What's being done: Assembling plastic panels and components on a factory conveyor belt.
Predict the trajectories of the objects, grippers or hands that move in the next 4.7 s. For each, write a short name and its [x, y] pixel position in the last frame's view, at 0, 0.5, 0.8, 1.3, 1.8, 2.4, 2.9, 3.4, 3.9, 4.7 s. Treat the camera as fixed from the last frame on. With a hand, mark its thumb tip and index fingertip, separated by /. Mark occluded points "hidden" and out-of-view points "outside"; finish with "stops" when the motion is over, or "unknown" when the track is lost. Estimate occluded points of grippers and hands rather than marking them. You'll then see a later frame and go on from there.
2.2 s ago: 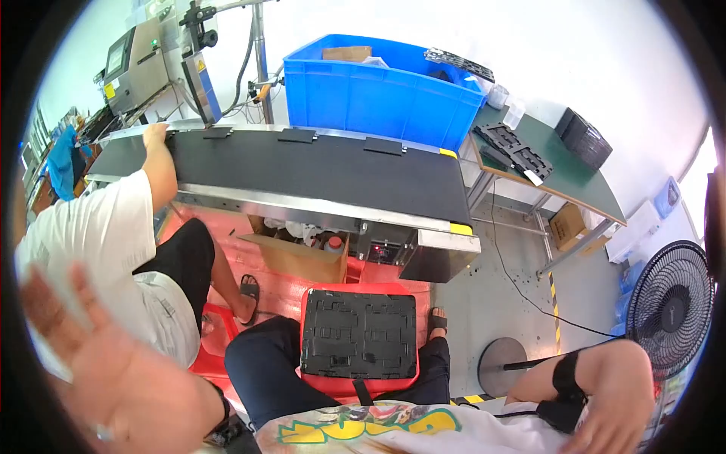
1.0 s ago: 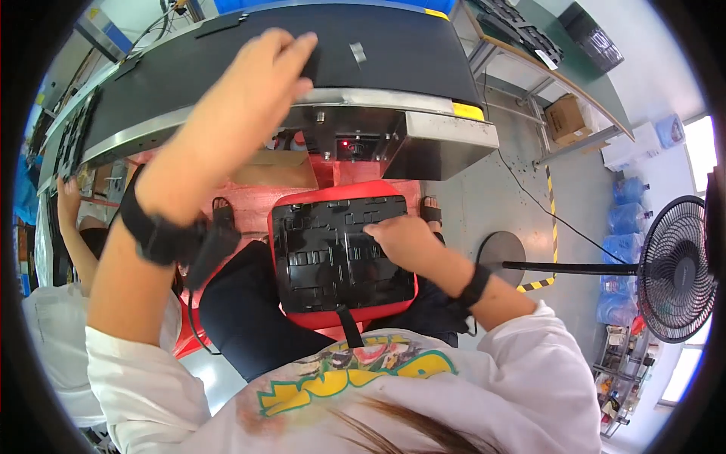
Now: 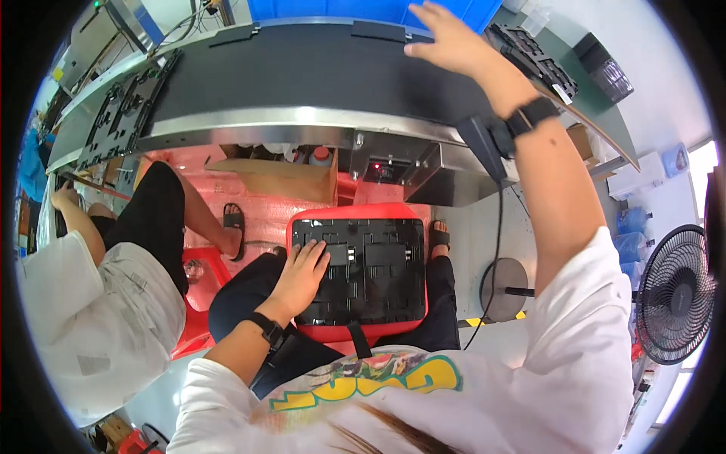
black plastic tray: [128, 110] [128, 110] [128, 110] [128, 110] [128, 110] [128, 110] [432, 110] [555, 192] [586, 341] [260, 284]
small black panel: [379, 31] [412, 41] [436, 49] [471, 63] [535, 189] [381, 291] [387, 289] stops
small black panel: [233, 35] [294, 24] [332, 31] [430, 97] [337, 284] [330, 289] [329, 290] [329, 290] [329, 290] hidden
left hand: [316, 275]/[327, 254] [283, 25]/outside [318, 34]/[330, 19] [406, 129]/[411, 84] [329, 301]/[334, 274] [345, 303]/[349, 285] [375, 298]/[385, 285] [336, 271]/[340, 257] [319, 265]/[328, 251] [227, 345]/[238, 332]
right hand: [411, 35]/[414, 13] [421, 49]/[429, 36] [448, 52]/[445, 45] [471, 69]/[470, 58] [543, 175]/[534, 163] [388, 302]/[374, 285] [454, 160]/[457, 117] [556, 200]/[564, 168] [584, 258]/[597, 243] [425, 309]/[411, 291]

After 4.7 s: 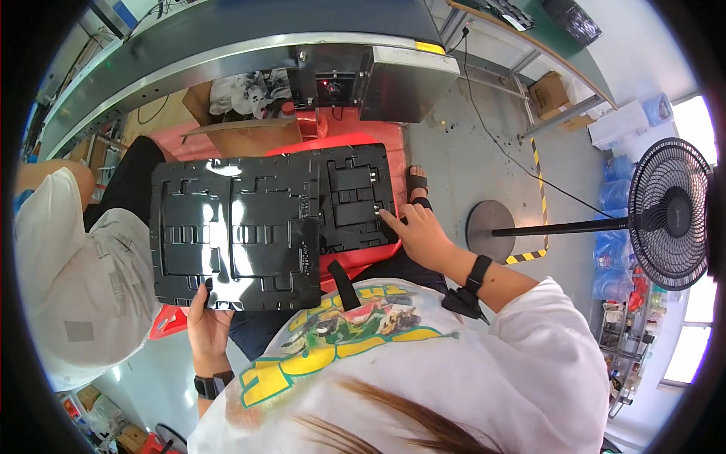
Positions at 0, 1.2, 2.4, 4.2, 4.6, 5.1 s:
black plastic tray: [236, 233] [328, 208] [325, 213] [328, 201] stops
small black panel: hidden hidden outside [293, 187] stops
small black panel: hidden hidden hidden [326, 170] [351, 167] [351, 176]
left hand: [200, 287]/[211, 273] [302, 259]/[324, 274] [267, 249]/[255, 241] [212, 246]/[201, 246] stops
right hand: [400, 235]/[382, 215] [377, 200]/[382, 195] [469, 11]/[475, 2] [345, 182]/[339, 157] [369, 177]/[363, 150] [318, 232]/[307, 206]

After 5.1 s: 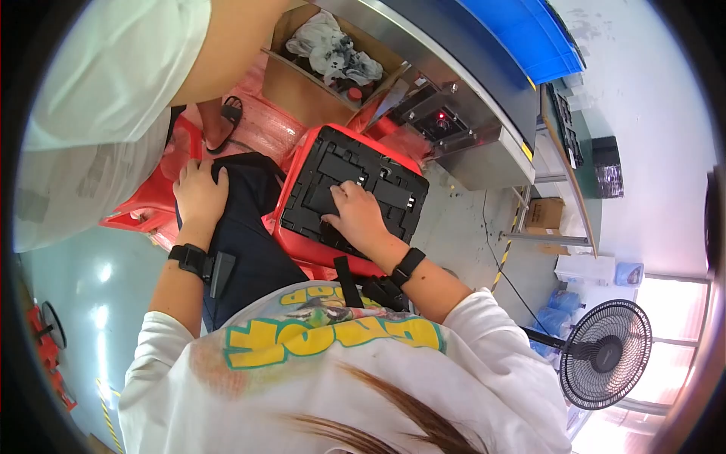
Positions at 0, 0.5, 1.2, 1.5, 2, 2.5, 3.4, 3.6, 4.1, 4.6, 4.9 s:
black tray with white label: [566, 127] [566, 127] [566, 127] [566, 127] [566, 127] [568, 136] [520, 252] [478, 268] [374, 207] [351, 195] [353, 197]
left hand: [221, 170]/[208, 163] [220, 171]/[207, 162] [314, 220]/[321, 209] [321, 213]/[328, 197] [264, 203]/[256, 191] [266, 202]/[250, 193] [287, 206]/[271, 203] [286, 204]/[269, 204] [317, 195]/[301, 196] [292, 195]/[272, 192] [288, 198]/[269, 193]
right hand: [332, 221]/[338, 194] [384, 249]/[384, 230] [382, 250]/[379, 234] [429, 230]/[431, 224] [571, 171]/[551, 173] [563, 166]/[558, 165] [521, 297]/[524, 291] [488, 316]/[491, 305] [398, 258]/[389, 252] [415, 243]/[408, 252] [397, 219]/[394, 231]

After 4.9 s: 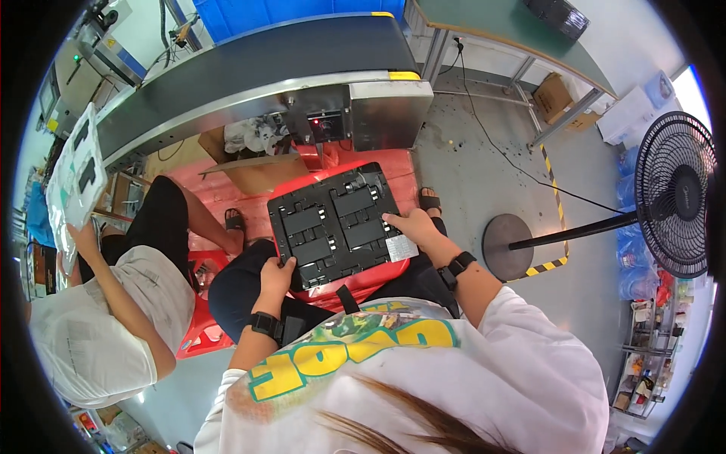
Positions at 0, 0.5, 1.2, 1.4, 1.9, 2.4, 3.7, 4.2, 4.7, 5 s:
black tray with white label: [336, 226] [385, 232] [531, 147] [557, 85] [527, 36] [518, 25] stops
white plastic tray with black parts: [77, 182] [77, 182] [77, 182] [77, 182] [77, 182] [77, 182] outside outside stops
left hand: [293, 260]/[280, 265] [334, 257]/[333, 253] [377, 199]/[367, 183] [336, 232]/[319, 204] [328, 247]/[310, 220] [339, 236]/[324, 208] [300, 224]/[272, 212] [304, 232]/[276, 217] stops
right hand: [386, 216]/[398, 226] [432, 243]/[423, 232] [552, 201]/[545, 193] [575, 131]/[571, 126] [544, 50]/[536, 55] [469, 176]/[463, 184] outside outside outside outside

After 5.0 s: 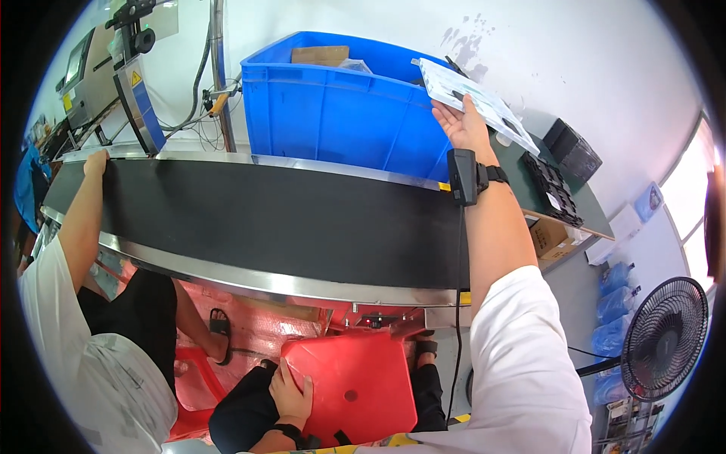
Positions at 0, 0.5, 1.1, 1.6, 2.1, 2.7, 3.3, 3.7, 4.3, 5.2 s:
bunch of small black components: hidden [117, 190] [117, 190] [117, 190] [117, 190] [117, 190] [288, 192] [236, 176] [299, 180] [246, 175]
left hand: [310, 381]/[282, 361] [307, 382]/[280, 361] [311, 375]/[283, 357] [311, 372]/[284, 353] [307, 366]/[294, 371] [307, 372]/[297, 378] [308, 373]/[298, 381] [305, 375]/[296, 382] [302, 372]/[294, 382] [306, 377]/[296, 383]
right hand: [470, 95]/[455, 95] [463, 94]/[439, 116] [377, 401]/[361, 377] [372, 409]/[366, 371] [383, 408]/[379, 383] [235, 143]/[257, 127] [336, 161]/[338, 145] [275, 138]/[285, 125] [317, 144]/[329, 132] [284, 154]/[288, 140]

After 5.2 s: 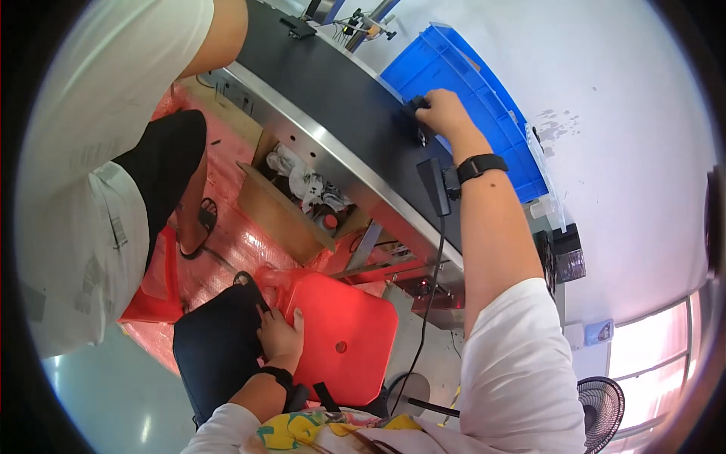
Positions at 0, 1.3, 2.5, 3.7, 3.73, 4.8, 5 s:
bunch of small black components: [419, 111] [396, 95] [390, 75] [386, 75] [384, 78] [535, 231] [534, 234]
left hand: [296, 312]/[277, 313] [295, 312]/[276, 315] [297, 312]/[278, 315] [296, 314]/[276, 313] [297, 314]/[277, 312] [277, 309]/[260, 309] [272, 309]/[256, 309]
right hand: [419, 114]/[425, 106] [401, 106]/[407, 94] [399, 88]/[406, 79] [379, 86]/[390, 80] [377, 87]/[388, 80] [513, 232]/[519, 227] [517, 236]/[525, 234]

